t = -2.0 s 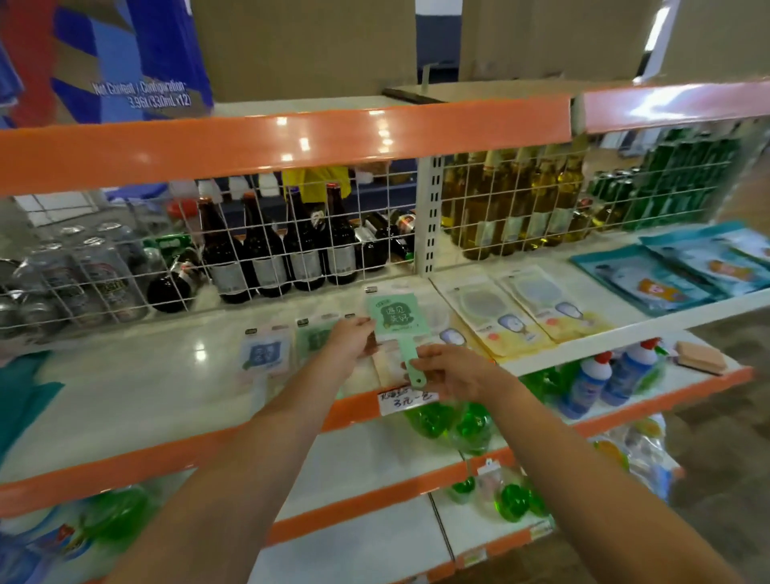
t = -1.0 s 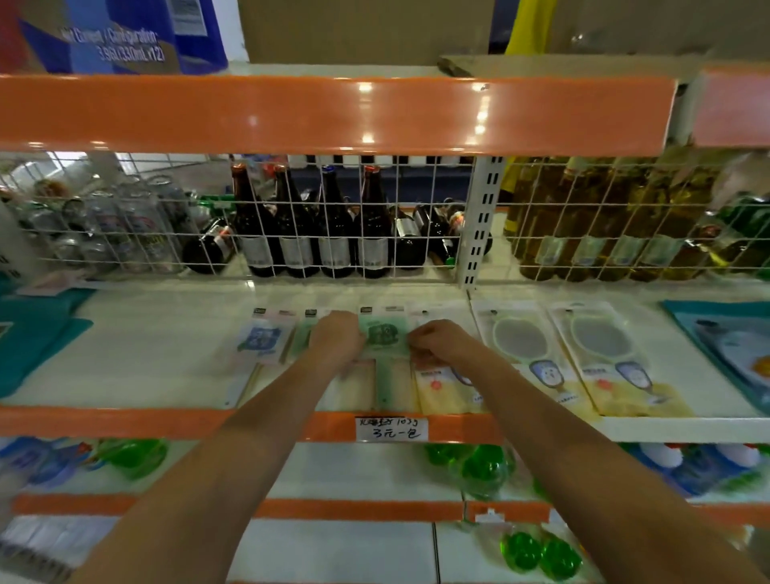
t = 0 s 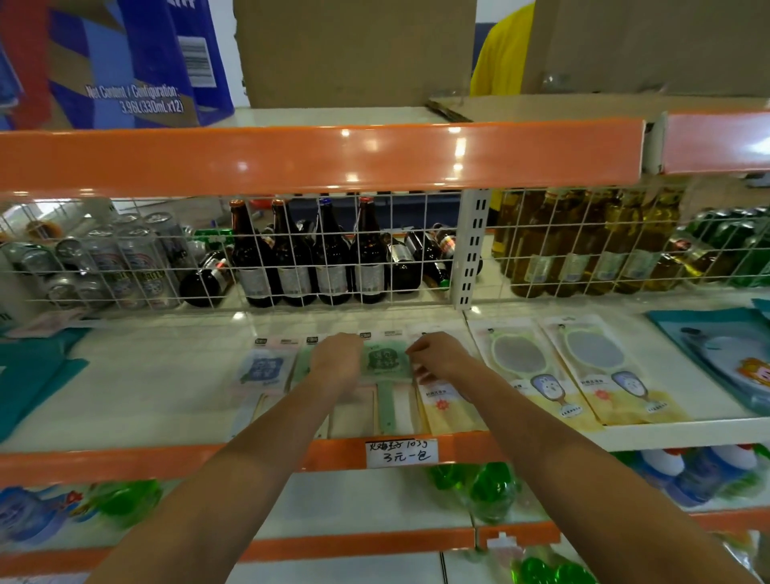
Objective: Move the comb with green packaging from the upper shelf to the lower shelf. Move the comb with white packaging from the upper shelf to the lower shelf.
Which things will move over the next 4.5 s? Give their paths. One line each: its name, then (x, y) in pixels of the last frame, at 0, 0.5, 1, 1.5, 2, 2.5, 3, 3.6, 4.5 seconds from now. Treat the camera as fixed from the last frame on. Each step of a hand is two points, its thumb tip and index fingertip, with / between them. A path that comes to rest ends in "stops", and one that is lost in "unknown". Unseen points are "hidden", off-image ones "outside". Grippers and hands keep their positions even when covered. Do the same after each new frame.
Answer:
comb in white packaging: (46, 323) (46, 323) (46, 323) (46, 323) (46, 323) (46, 323) (45, 322) (29, 325) (29, 334)
left hand: (347, 357)/(352, 353) (324, 374)/(318, 362) (182, 416)/(167, 399) outside outside (3, 365)/outside (1, 360)/(1, 354) outside/(3, 350) outside
right hand: (414, 356)/(409, 357) (370, 376)/(367, 361) (230, 404)/(229, 394) (61, 454)/(71, 429) (48, 391)/(58, 381) (79, 342)/(83, 338) (96, 330)/(99, 318) (63, 339)/(63, 341) (52, 376)/(69, 371)

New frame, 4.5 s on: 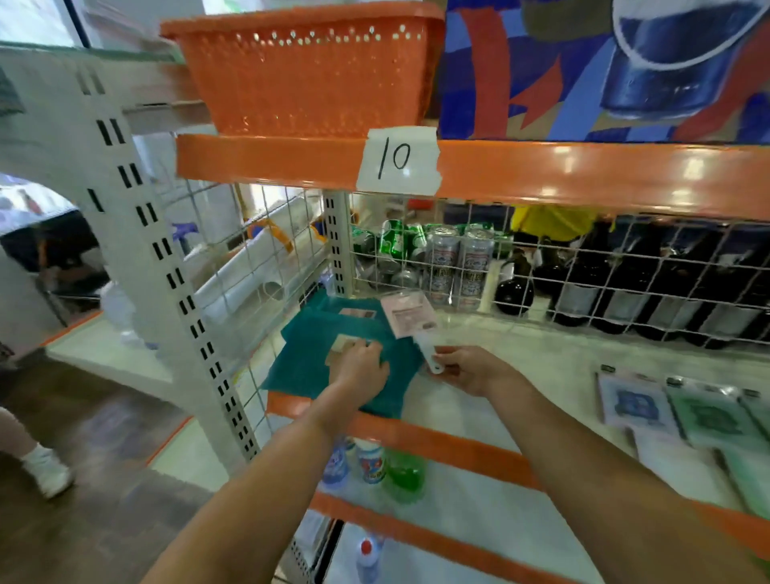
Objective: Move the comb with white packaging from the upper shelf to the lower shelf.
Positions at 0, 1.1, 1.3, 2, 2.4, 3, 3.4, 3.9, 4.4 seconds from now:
comb in white packaging: (410, 317) (478, 477) (480, 537) outside outside outside outside outside outside
left hand: (384, 358)/(376, 350) (441, 522)/(434, 494) (433, 565)/(427, 556) outside outside outside outside outside outside
right hand: (431, 360)/(427, 356) (490, 578)/(486, 568) outside outside outside outside outside outside outside

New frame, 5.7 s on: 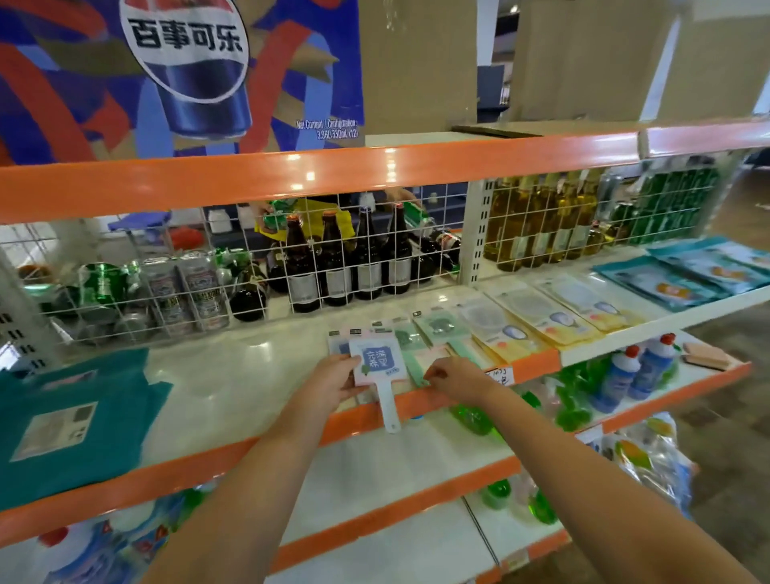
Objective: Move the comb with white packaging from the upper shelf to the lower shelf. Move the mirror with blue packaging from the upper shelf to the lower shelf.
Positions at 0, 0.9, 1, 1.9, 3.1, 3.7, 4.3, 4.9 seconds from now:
comb in white packaging: (378, 360) (355, 342) (355, 344) (353, 350) stops
mirror in teal-blue pouch: (66, 431) (66, 431) (66, 431) (66, 431) (66, 431) (66, 431) (70, 426) (130, 365)
left hand: (359, 362)/(362, 358) (334, 338)/(335, 345) (336, 344)/(333, 347) (317, 367)/(308, 365) (44, 478)/(41, 470) (48, 491)/(57, 490) (48, 489)/(51, 486) outside
right hand: (432, 372)/(426, 371) (396, 336)/(389, 341) (390, 340)/(387, 348) (386, 346)/(382, 348) (145, 415)/(147, 416) (73, 396)/(82, 382) (58, 392)/(74, 394) (160, 332)/(160, 336)

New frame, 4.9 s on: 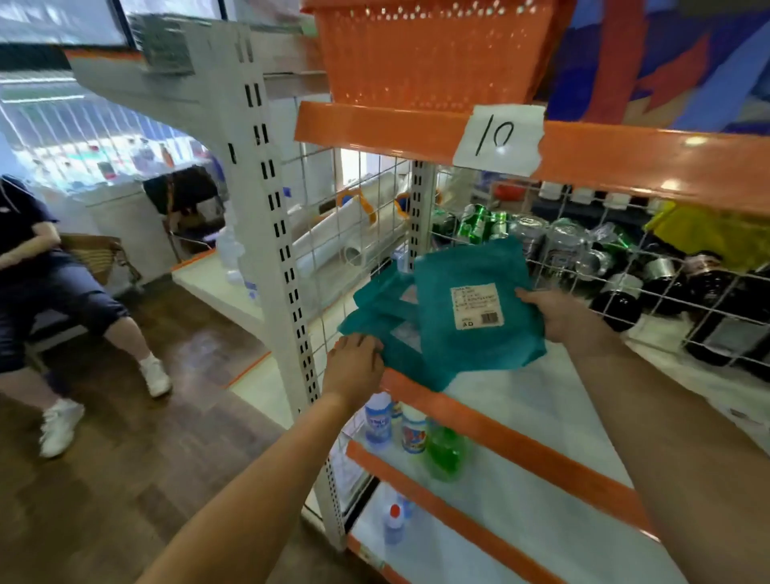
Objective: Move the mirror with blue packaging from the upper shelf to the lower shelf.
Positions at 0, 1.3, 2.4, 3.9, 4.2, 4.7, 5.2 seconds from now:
mirror in teal-blue pouch: (478, 309) outside outside outside outside outside hidden
left hand: (374, 347)/(378, 341) outside outside outside outside outside unknown
right hand: (510, 293)/(503, 295) outside outside outside outside unknown

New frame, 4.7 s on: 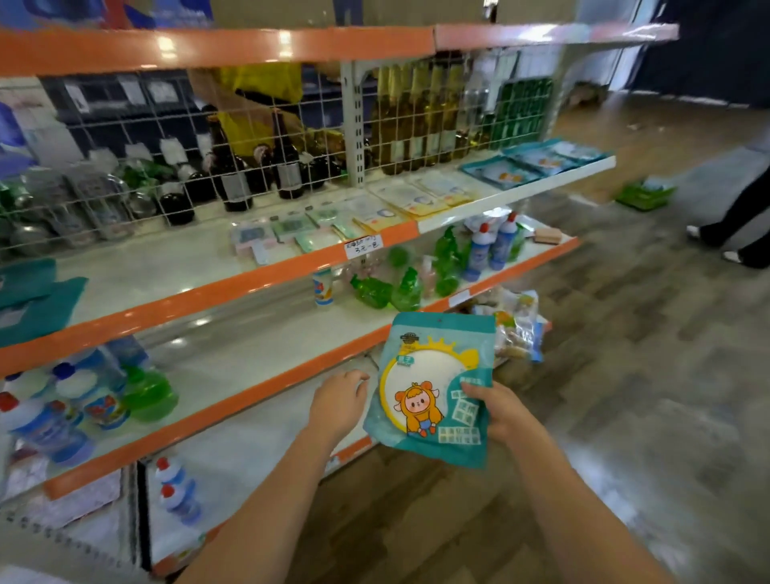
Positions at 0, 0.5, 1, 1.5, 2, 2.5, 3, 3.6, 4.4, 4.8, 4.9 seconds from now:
mirror in teal-blue pouch: (433, 387) (544, 345) (604, 306) (676, 303) (724, 259) (684, 222) (662, 200) (611, 165) (506, 168) (485, 178) (486, 178)
left hand: (368, 373)/(372, 369) (478, 311)/(481, 307) (551, 263)/(553, 267) (625, 257)/(628, 263) (665, 229)/(665, 234) (646, 193)/(642, 202) (645, 168)/(640, 176) (605, 142)/(604, 143) (511, 155)/(509, 158) (490, 162)/(485, 168) (486, 162)/(488, 165)
right hand: (462, 389)/(462, 387) (580, 346)/(582, 343) (637, 301)/(638, 300) (706, 295)/(708, 293) (761, 248)/(762, 247) (716, 209)/(718, 209) (689, 186)/(690, 186) (656, 146)/(654, 145) (560, 145)/(555, 150) (539, 148)/(532, 154) (534, 149)/(528, 156)

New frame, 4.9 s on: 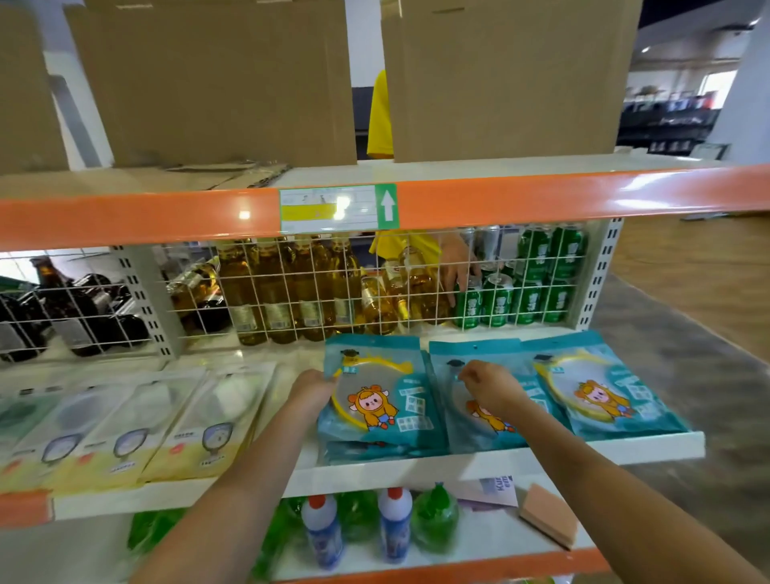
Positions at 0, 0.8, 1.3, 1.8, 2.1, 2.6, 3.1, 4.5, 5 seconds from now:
left hand: (347, 377)/(341, 386) (338, 401)/(325, 395) (243, 488)/(229, 462) outside outside outside outside outside outside
right hand: (469, 371)/(463, 379) (451, 403)/(446, 396) (325, 454)/(318, 433) outside/(28, 564) outside outside outside outside outside

